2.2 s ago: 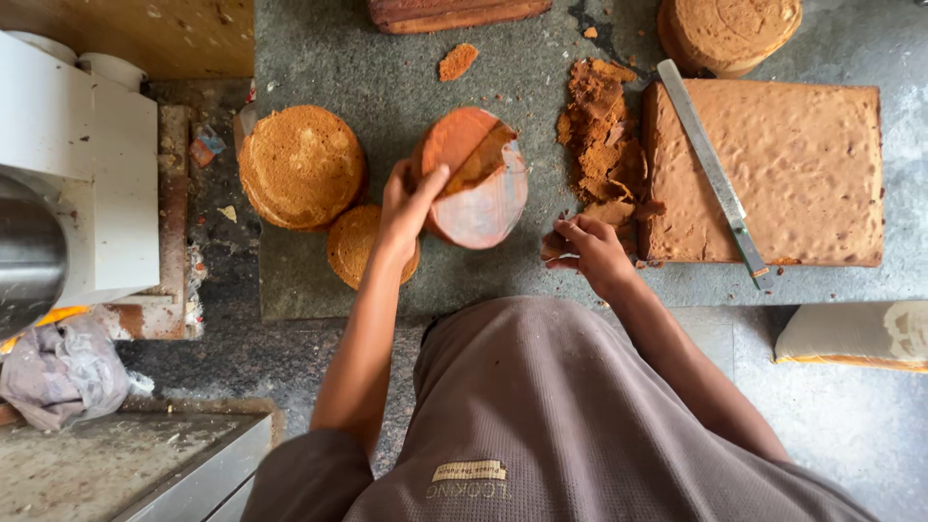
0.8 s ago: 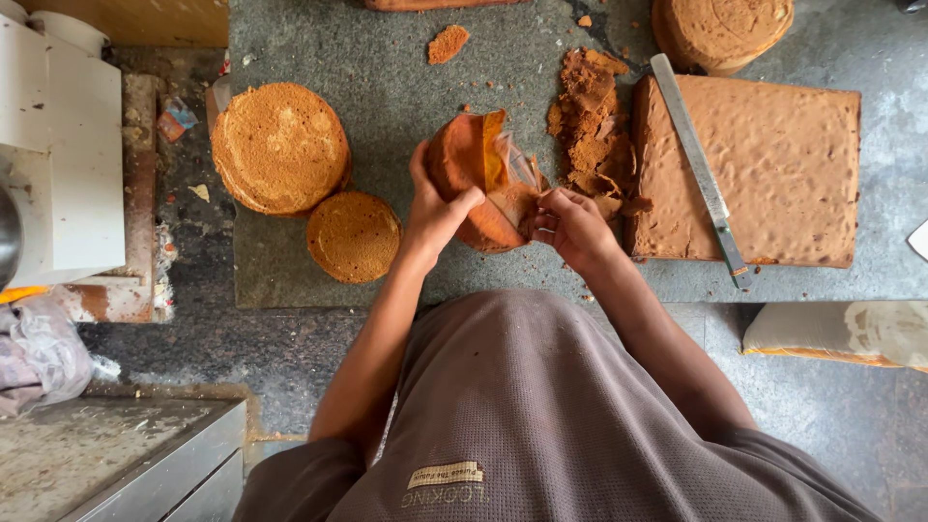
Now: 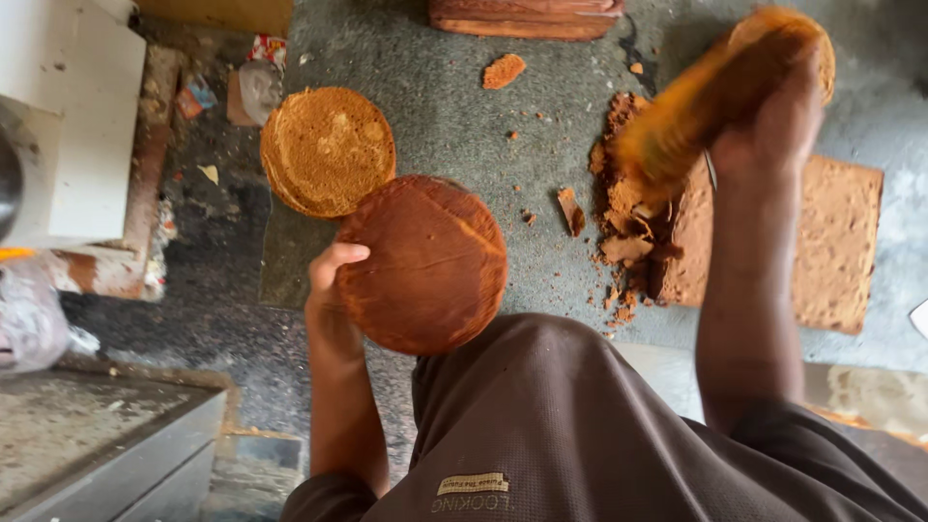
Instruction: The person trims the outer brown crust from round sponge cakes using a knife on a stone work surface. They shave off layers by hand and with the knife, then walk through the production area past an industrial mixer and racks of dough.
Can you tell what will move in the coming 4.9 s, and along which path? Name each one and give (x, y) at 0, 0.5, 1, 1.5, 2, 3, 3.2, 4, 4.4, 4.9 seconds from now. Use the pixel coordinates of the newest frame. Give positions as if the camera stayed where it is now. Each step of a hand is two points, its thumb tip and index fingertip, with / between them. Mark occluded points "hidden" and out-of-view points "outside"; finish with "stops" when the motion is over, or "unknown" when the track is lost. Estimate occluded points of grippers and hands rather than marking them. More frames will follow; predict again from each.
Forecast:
round brown sponge cake: (420, 264) (416, 247) (373, 262) (372, 242) (503, 109) (554, 189) (554, 189) (551, 174) (539, 182) (543, 192)
long knife with green handle: (726, 200) (726, 200) (726, 200) (726, 200) (736, 212) (603, 170) (613, 201) (578, 216) (551, 212) (588, 191)
left hand: (360, 246)/(383, 205) (363, 240)/(402, 166) (305, 251)/(342, 192) (306, 241)/(313, 188) (493, 146)/(472, 46) (578, 183)/(556, 135) (574, 179)/(552, 132) (562, 172)/(542, 131) (503, 191)/(475, 164) (505, 197)/(479, 171)
right hand: (796, 40)/(770, 51) (489, 201)/(488, 194) unknown

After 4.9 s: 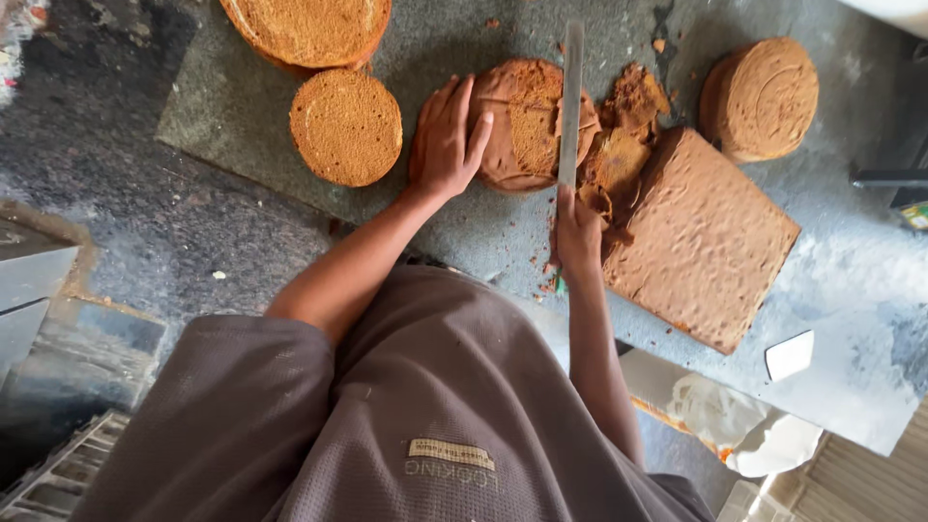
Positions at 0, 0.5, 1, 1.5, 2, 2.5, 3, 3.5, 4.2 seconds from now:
round brown sponge cake: (528, 126) (528, 126) (531, 121) (538, 126) (520, 174) hidden hidden hidden hidden
long knife with green handle: (568, 145) (633, 154) (559, 128) (526, 163) (446, 158) hidden hidden hidden hidden
left hand: (487, 117)/(467, 78) (487, 114)/(469, 75) (491, 110)/(472, 72) (490, 112)/(470, 73) (317, 363)/(300, 339) outside outside outside outside
right hand: (566, 198)/(556, 232) (606, 198)/(593, 216) (552, 187)/(541, 223) (523, 206)/(518, 246) (426, 265)/(429, 229) outside outside outside outside

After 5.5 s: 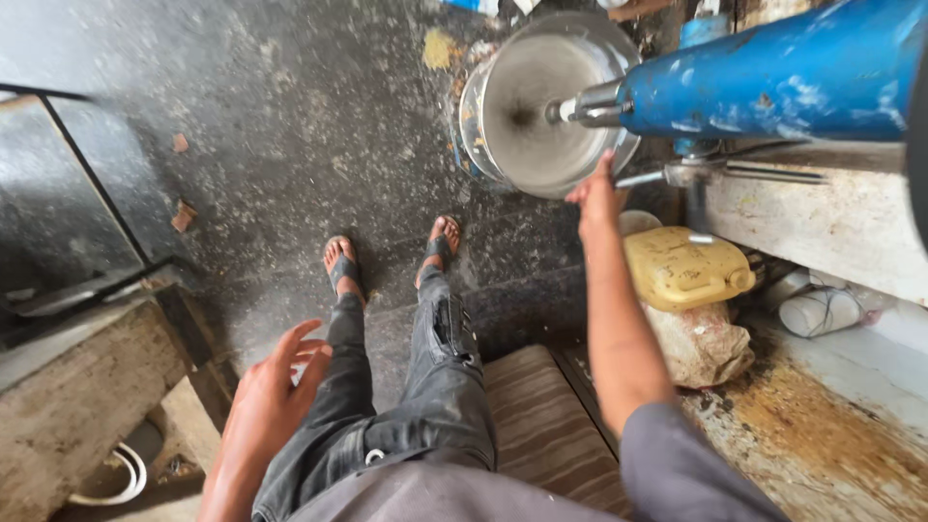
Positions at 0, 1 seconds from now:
left hand: (326, 355)/(316, 321) (279, 369)/(278, 325)
right hand: (613, 147)/(596, 177) (721, 213)/(752, 218)

